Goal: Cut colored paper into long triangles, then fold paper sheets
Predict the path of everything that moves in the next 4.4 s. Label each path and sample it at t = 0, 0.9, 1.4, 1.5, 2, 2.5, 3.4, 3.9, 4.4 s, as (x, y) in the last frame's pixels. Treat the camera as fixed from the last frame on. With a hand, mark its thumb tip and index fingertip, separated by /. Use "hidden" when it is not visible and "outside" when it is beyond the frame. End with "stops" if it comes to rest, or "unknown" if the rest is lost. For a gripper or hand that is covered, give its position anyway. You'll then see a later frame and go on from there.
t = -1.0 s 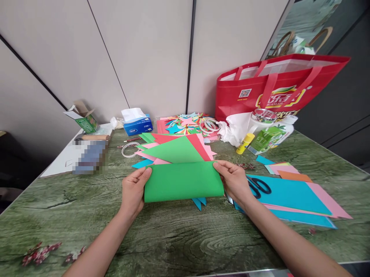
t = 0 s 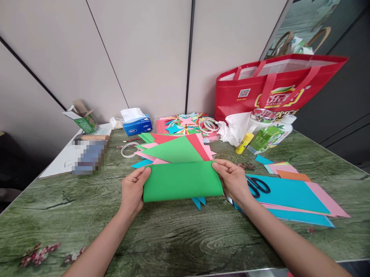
bright green paper sheet: (183, 181) (183, 181) (183, 181) (183, 181) (185, 186) (187, 208) (184, 207) (186, 207) (183, 208)
left hand: (153, 170)/(152, 168) (154, 170)/(152, 168) (154, 170)/(153, 168) (154, 170)/(153, 168) (156, 173)/(155, 174) (156, 195)/(157, 192) (152, 198)/(157, 195) (160, 200)/(171, 195) (175, 205)/(179, 192)
right hand: (213, 165)/(212, 162) (213, 165)/(212, 162) (213, 164)/(213, 163) (213, 165)/(213, 163) (212, 166)/(211, 166) (212, 185)/(212, 188) (209, 187)/(205, 190) (213, 189)/(204, 192) (194, 198)/(197, 198)

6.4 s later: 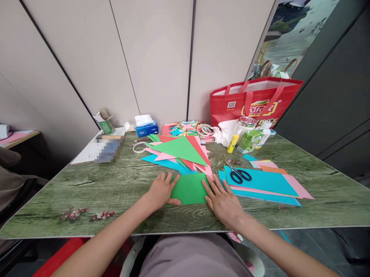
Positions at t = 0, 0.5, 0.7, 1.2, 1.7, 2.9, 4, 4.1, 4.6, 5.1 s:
bright green paper sheet: (185, 189) (187, 189) (185, 189) (184, 187) (181, 190) (180, 160) (179, 157) (177, 154) (179, 156) (179, 153)
left hand: (180, 205)/(179, 176) (181, 206)/(179, 176) (183, 207)/(179, 176) (186, 205)/(179, 176) (165, 208)/(168, 178) (155, 158)/(153, 141) (177, 162)/(170, 146) (167, 156)/(169, 147) (167, 155)/(168, 156) (160, 153)/(162, 150)
right hand: (207, 196)/(202, 182) (220, 194)/(210, 180) (212, 196)/(197, 184) (181, 223)/(181, 191) (182, 222)/(179, 191) (187, 150)/(187, 155) (186, 156)/(190, 158) (191, 151)/(192, 152) (195, 152)/(195, 151) (200, 151)/(200, 149)

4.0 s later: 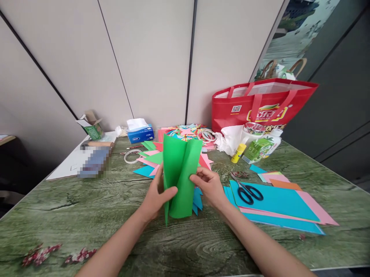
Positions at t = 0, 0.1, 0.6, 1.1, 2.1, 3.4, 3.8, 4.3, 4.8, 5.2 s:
bright green paper sheet: (180, 177) (177, 173) (180, 174) (180, 169) (177, 155) (165, 163) (165, 163) (165, 166) (166, 173) (167, 177)
left hand: (178, 188)/(169, 161) (166, 179)/(167, 162) (165, 174)/(166, 173) (156, 170)/(159, 165) (170, 182)/(170, 163) (164, 172)/(164, 167) (164, 171)/(162, 166) (153, 166)/(151, 160) (146, 167)/(145, 159) (144, 167)/(144, 163)
right hand: (189, 177)/(193, 178) (195, 169)/(195, 169) (199, 169)/(199, 167) (206, 167)/(204, 163) (197, 169)/(194, 166) (191, 175)/(192, 170) (195, 170)/(195, 170) (196, 170)/(196, 172) (196, 172)/(197, 172) (198, 172)/(197, 172)

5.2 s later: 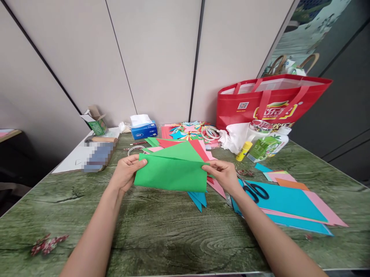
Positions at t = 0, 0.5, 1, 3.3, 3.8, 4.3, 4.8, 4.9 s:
bright green paper sheet: (172, 173) (172, 171) (166, 184) (170, 184) (170, 185) (179, 176) (184, 181) (183, 185)
left hand: (149, 162)/(149, 158) (149, 159)/(147, 157) (142, 153)/(143, 153) unknown
right hand: (203, 169)/(202, 168) (203, 168)/(203, 168) (198, 171)/(195, 160) (185, 179)/(181, 172) (192, 171)/(192, 169) (189, 172)/(187, 168) (190, 172)/(191, 166) (193, 168)/(196, 160)

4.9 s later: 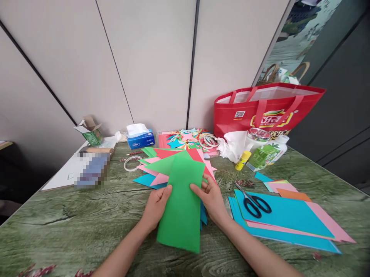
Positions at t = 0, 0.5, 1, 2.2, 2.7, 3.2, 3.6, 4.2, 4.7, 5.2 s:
bright green paper sheet: (183, 204) (176, 237) (180, 232) (132, 216) stops
light green paper sheet: (164, 164) (164, 164) (164, 164) (179, 167) (171, 183) (171, 193) (176, 198) (175, 178) (179, 177) (179, 185)
left hand: (174, 188)/(172, 203) (182, 216)/(167, 225) (177, 207)/(162, 216) (169, 187)/(169, 180) (144, 169)/(153, 167) (152, 178)/(153, 170) (159, 193)/(162, 181) (152, 185)/(156, 174) (155, 183)/(162, 177) (157, 180)/(159, 172)
right hand: (192, 184)/(195, 173) (190, 196)/(182, 183) (190, 201)/(187, 202) (199, 183)/(200, 169) (192, 191)/(189, 192) (196, 187)/(201, 190) (199, 188)/(193, 182) (207, 181)/(199, 171) (209, 188)/(202, 166) (200, 181)/(201, 175)

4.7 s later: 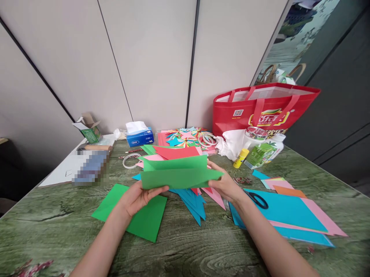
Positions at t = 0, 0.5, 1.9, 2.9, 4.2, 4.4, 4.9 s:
light green paper sheet: (178, 174) (178, 182) (177, 186) (179, 185) stops
left hand: (154, 180)/(161, 174) (157, 176)/(158, 168) (155, 175)/(153, 178) (155, 175)/(153, 177) (155, 175)/(154, 175) (156, 175)/(153, 179) (158, 177)/(157, 177)
right hand: (208, 183)/(201, 163) (199, 176)/(200, 171) (198, 177)/(202, 170) (204, 171)/(202, 169) (205, 170)/(204, 168) (205, 170)/(205, 168) (203, 172)/(202, 170)

